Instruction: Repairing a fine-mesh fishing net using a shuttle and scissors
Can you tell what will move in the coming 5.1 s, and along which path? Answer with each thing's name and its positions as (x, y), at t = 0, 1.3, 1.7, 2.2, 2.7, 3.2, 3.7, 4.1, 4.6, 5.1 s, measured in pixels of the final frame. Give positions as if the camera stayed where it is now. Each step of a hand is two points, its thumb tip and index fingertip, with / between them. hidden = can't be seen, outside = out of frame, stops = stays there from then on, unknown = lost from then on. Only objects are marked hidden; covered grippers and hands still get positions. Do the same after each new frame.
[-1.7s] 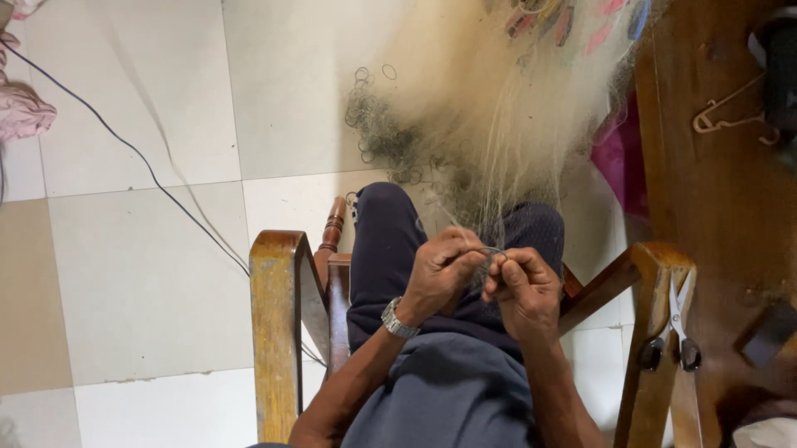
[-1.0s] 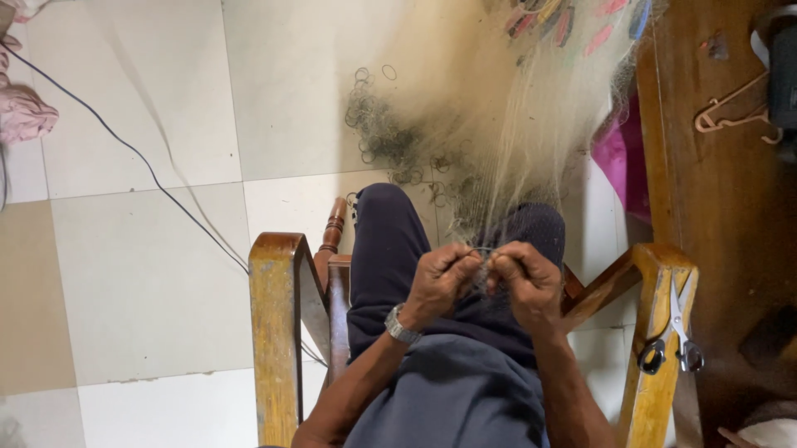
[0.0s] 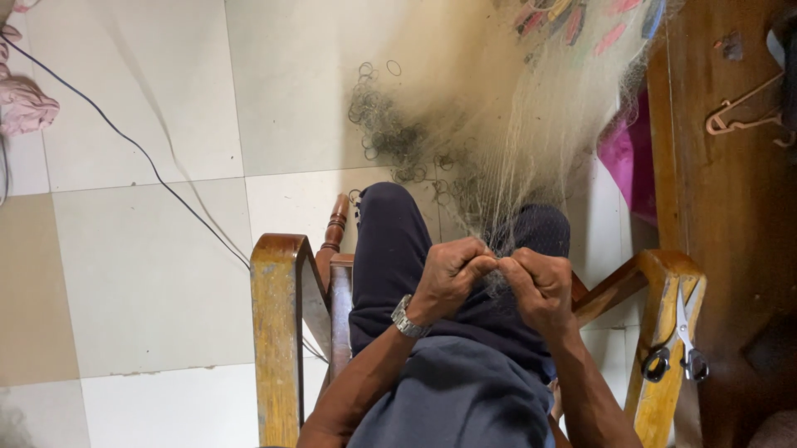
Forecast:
fine-mesh fishing net with rings: (507, 117) (513, 124) (517, 125) (523, 128) (518, 129) stops
left hand: (497, 257)/(490, 269) (474, 265)/(471, 271) (486, 278)/(487, 282) (488, 276)/(484, 283) (498, 285)/(493, 287) (489, 276)/(484, 280) (488, 267)/(491, 272) (491, 276)/(492, 281) (486, 280)/(488, 279) (486, 280)/(487, 284)
right hand: (503, 258)/(512, 287) (471, 274)/(477, 291) (476, 289)/(480, 296) (494, 278)/(509, 313) (496, 295)/(512, 323) (522, 279)/(507, 295) (516, 271)/(507, 289) (515, 264)/(502, 281) (506, 266)/(499, 282) (513, 263)/(504, 280)

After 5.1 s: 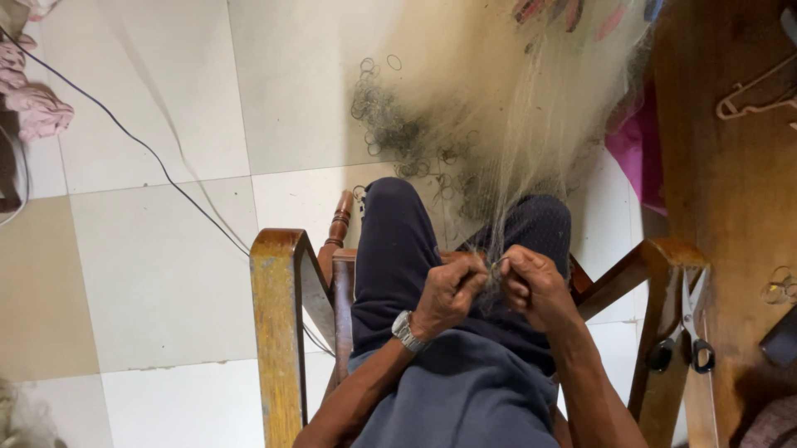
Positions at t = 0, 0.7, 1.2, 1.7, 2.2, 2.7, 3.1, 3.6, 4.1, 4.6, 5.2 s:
fine-mesh fishing net with rings: (508, 113) (509, 116) (514, 119) (524, 122) (521, 123) (514, 124) (507, 122) (510, 122) (506, 122) (506, 126) (499, 126)
left hand: (484, 270)/(484, 274) (486, 267)/(488, 265) (496, 264)/(498, 268) (499, 268)/(497, 270) (501, 258)/(496, 274) (488, 264)/(486, 287) (490, 280)/(484, 290) (485, 286)/(471, 292) (485, 285)/(471, 289) (459, 270)/(452, 272) (422, 250)/(420, 262)
right hand: (511, 252)/(503, 269) (510, 268)/(499, 258) (514, 268)/(503, 273) (507, 277)/(500, 277) (522, 254)/(506, 260) (506, 269)/(494, 274) (504, 261)/(487, 267) (481, 280)/(475, 281) (494, 275)/(479, 278) (569, 286)/(548, 286) (443, 286)/(458, 253)

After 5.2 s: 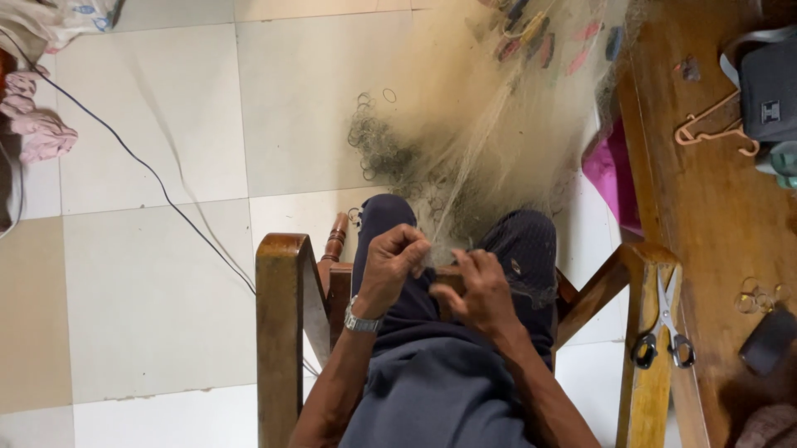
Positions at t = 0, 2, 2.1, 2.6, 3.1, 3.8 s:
fine-mesh fishing net with rings: (491, 134) (503, 133) (505, 132) (520, 133) stops
left hand: (426, 241)/(424, 253) (380, 238)/(369, 223) (351, 227)/(352, 221) (277, 207)/(290, 217) (278, 208)/(290, 221) (282, 210)/(285, 225)
right hand: (442, 287)/(455, 255) (696, 419)/(674, 378) (647, 392)/(636, 370) (600, 369)/(598, 369) (573, 362)/(573, 362) (612, 345)/(609, 340)

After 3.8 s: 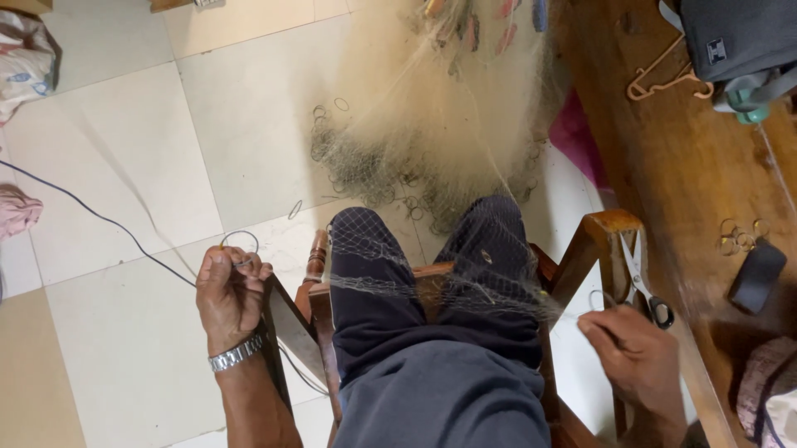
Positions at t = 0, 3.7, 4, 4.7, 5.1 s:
fine-mesh fishing net with rings: (442, 132) (462, 121) (433, 128) (407, 148) (405, 141)
left hand: (224, 253)/(232, 266) (266, 250)/(268, 257) (260, 245)/(266, 258) (303, 309)/(309, 320) (436, 333)/(438, 340)

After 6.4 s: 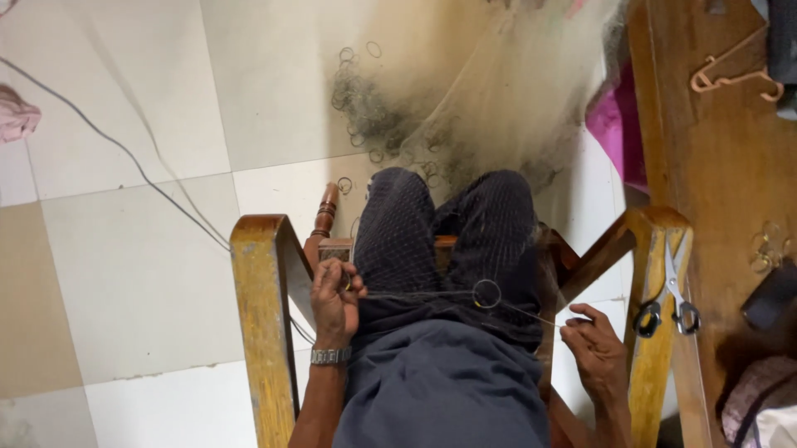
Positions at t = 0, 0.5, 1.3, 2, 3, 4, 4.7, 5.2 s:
fine-mesh fishing net with rings: (471, 112) (476, 114) (483, 128) (456, 128) (495, 116) (491, 118) (438, 127) (464, 128)
pink netting shuttle: hidden hidden hidden hidden hidden (351, 301) (331, 295) (330, 289)
left hand: (336, 264)/(338, 268) (331, 282)/(333, 284) (323, 269)/(327, 270) (347, 228)/(351, 232) (362, 277)/(363, 270) (373, 301)/(375, 290) (336, 302)/(330, 299) (333, 299)/(330, 296)
right hand: (564, 329)/(561, 338) (506, 274)/(527, 241) (572, 277)/(571, 284) (534, 257)/(532, 255) (555, 272)/(553, 275) (540, 275)/(539, 275) (526, 277)/(527, 279) (557, 272)/(555, 280)

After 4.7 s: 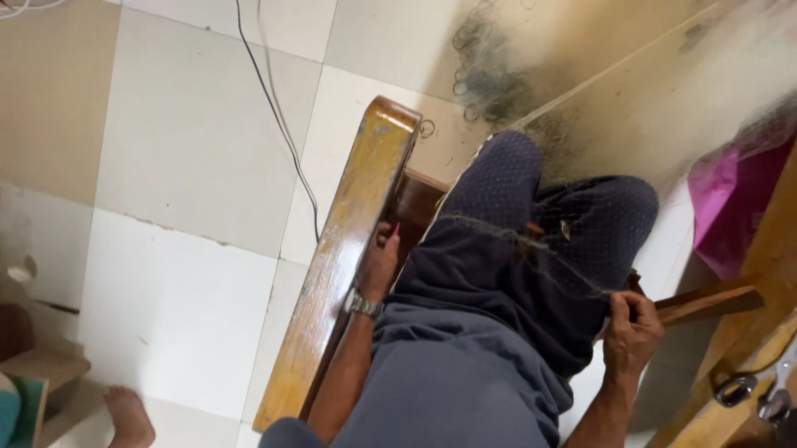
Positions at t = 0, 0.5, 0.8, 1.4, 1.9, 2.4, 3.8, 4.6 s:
fine-mesh fishing net with rings: (598, 106) (644, 113) (625, 100) (608, 83) (618, 86) (653, 104) (671, 121) (650, 114)
pink netting shuttle: (394, 234) (404, 227) (514, 226) (517, 237) (516, 239) (529, 242) (530, 220) (525, 216)
left hand: (396, 243)/(391, 238) (403, 237)/(401, 233) (509, 239)/(515, 233) (513, 245)/(519, 242) (511, 248)/(518, 247) (526, 250)/(532, 250) (531, 230)/(530, 235) (525, 227)/(526, 235)
right hand: (619, 296)/(617, 299) (673, 302)/(666, 309) (614, 292)/(610, 291) (587, 311)/(592, 296) (549, 339)/(560, 320) (599, 330)/(601, 321) (571, 317)/(579, 312) (565, 320)/(575, 315)

